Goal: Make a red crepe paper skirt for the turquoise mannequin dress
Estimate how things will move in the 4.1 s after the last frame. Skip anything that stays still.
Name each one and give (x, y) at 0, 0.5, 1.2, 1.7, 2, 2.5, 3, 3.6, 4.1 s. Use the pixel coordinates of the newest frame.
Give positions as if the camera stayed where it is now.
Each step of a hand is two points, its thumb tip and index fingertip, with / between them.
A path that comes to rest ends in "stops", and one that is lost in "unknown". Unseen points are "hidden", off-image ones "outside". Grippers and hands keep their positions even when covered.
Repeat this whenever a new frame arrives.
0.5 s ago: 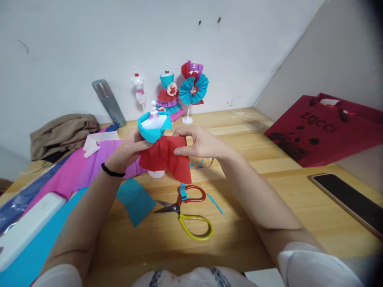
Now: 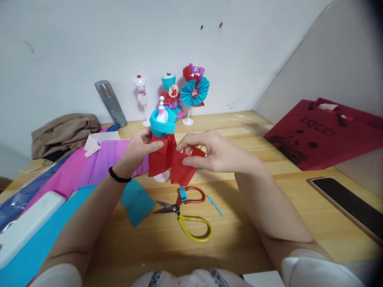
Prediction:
mannequin with turquoise bodice and red skirt: (162, 143) (166, 143) (191, 126) (201, 122) (201, 122) (203, 122) (189, 131) (180, 139) (191, 130)
left hand: (165, 142)/(164, 132) (173, 150)/(168, 135) (159, 131)/(157, 132) (182, 158)/(176, 157) (182, 156)/(175, 161) (178, 155)/(173, 157) (181, 148)/(179, 142) (175, 142)/(173, 149) (181, 147)/(172, 160)
right hand: (182, 158)/(182, 159) (171, 141)/(171, 137) (189, 120)/(193, 117) (193, 114)/(200, 115) (194, 114)/(202, 114) (198, 112)/(200, 108) (182, 122)/(189, 123) (172, 131)/(179, 131) (188, 120)/(187, 115)

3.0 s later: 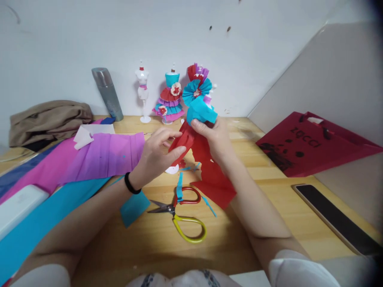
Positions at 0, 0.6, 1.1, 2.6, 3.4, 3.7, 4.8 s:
mannequin with turquoise bodice and red skirt: (194, 131) (184, 138) (197, 130) (167, 135) (158, 132) stops
left hand: (184, 147)/(182, 141) (178, 140)/(175, 147) (184, 146)/(173, 159) (169, 141)/(169, 130) (166, 132)/(163, 130) (162, 133)/(161, 127) (163, 134)/(162, 129)
right hand: (189, 120)/(194, 123) (178, 128)/(184, 130) (196, 118)/(194, 113) (170, 126)/(162, 124) (178, 126)/(170, 118) (191, 139)/(184, 130) (209, 155)/(206, 158)

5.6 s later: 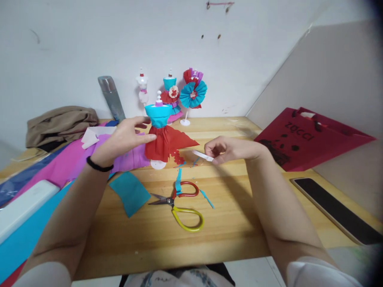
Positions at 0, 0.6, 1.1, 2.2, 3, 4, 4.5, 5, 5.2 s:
roll of white double-sided tape: (203, 156) (189, 163) (193, 171) (197, 185) (206, 186) (191, 178) (195, 178) (182, 180) (180, 178)
left hand: (155, 135)/(154, 128) (178, 160)/(185, 159) (181, 161)/(182, 164) (182, 172)/(178, 177) (187, 175)/(172, 181) (183, 170)/(181, 170) (185, 165)/(182, 170) (160, 162)/(155, 166) (156, 164)/(153, 168)
right hand: (209, 165)/(212, 161) (187, 173)/(191, 165) (191, 174)/(195, 168) (203, 179)/(198, 172) (197, 168)/(198, 162) (193, 167)/(191, 171) (192, 164)/(194, 168) (198, 180)/(197, 185) (191, 187)/(190, 196)

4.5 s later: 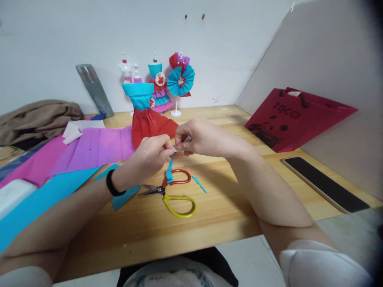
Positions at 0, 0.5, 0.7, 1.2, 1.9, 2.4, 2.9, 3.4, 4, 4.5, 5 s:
scissors with red and yellow handles: (165, 191) (165, 191) (165, 191) (165, 191) (165, 191) (165, 191) (163, 191) (150, 185) (151, 178) (150, 200) (159, 193)
roll of white double-sided tape: (174, 149) (156, 144) (155, 143) (160, 150) (151, 137) (142, 125) (128, 127) (127, 124) (143, 130) (138, 121) (132, 118)
small turquoise paper scrap: (169, 171) (169, 171) (169, 176) (183, 153) stops
left hand: (172, 150)/(169, 155) (141, 143)/(136, 148) (137, 145)/(134, 151) (145, 151)/(143, 157) (124, 136)/(114, 146) (113, 124)/(105, 131) (109, 118)/(95, 127) (119, 113)/(106, 126) (137, 123)/(121, 132) (129, 109)/(116, 123) (122, 107)/(110, 119)
right hand: (180, 147)/(181, 151) (188, 165)/(187, 170) (181, 174)/(181, 183) (191, 157)/(189, 161) (193, 136)/(199, 134) (192, 161)/(201, 168) (179, 199)/(172, 188) (175, 184)/(162, 181) (165, 187)/(150, 177) (169, 209)/(145, 182) unknown

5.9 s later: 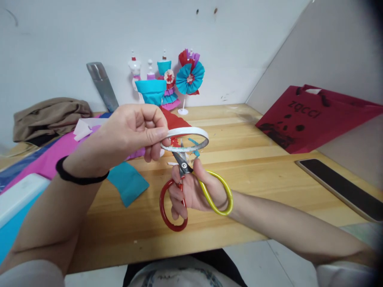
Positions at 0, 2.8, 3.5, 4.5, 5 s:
scissors with red and yellow handles: (189, 179) (171, 194) stops
roll of white double-sided tape: (184, 139) (180, 139) (179, 130) (186, 137) (186, 140)
left hand: (182, 137)/(164, 141) (177, 131)/(161, 139) (164, 134)/(162, 137) (169, 144)/(164, 146) (180, 144)/(167, 148)
right hand: (184, 157)/(176, 179) (208, 140)/(207, 146) (183, 131)/(196, 144) (187, 139)/(198, 151) (197, 139)/(196, 148)

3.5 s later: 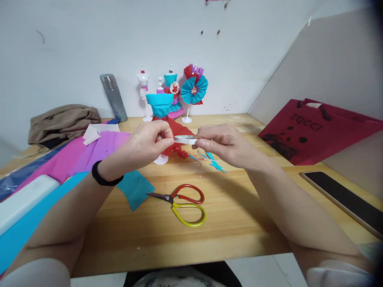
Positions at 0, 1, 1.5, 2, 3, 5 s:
scissors with red and yellow handles: (175, 200) (175, 200) (175, 200) (175, 200) (175, 200) (217, 199)
roll of white double-sided tape: (186, 140) (192, 146) (192, 149) (193, 153) (191, 147) (189, 147)
left hand: (170, 142)/(169, 145) (175, 152)/(171, 154) (187, 153)/(174, 156) (192, 159)/(173, 160) (184, 150)/(171, 151) (179, 149)/(163, 150)
right hand: (190, 141)/(201, 153) (192, 148)/(202, 159) (202, 149)/(200, 157) (207, 147)/(188, 155) (211, 141)/(183, 126) (220, 211)/(198, 203)

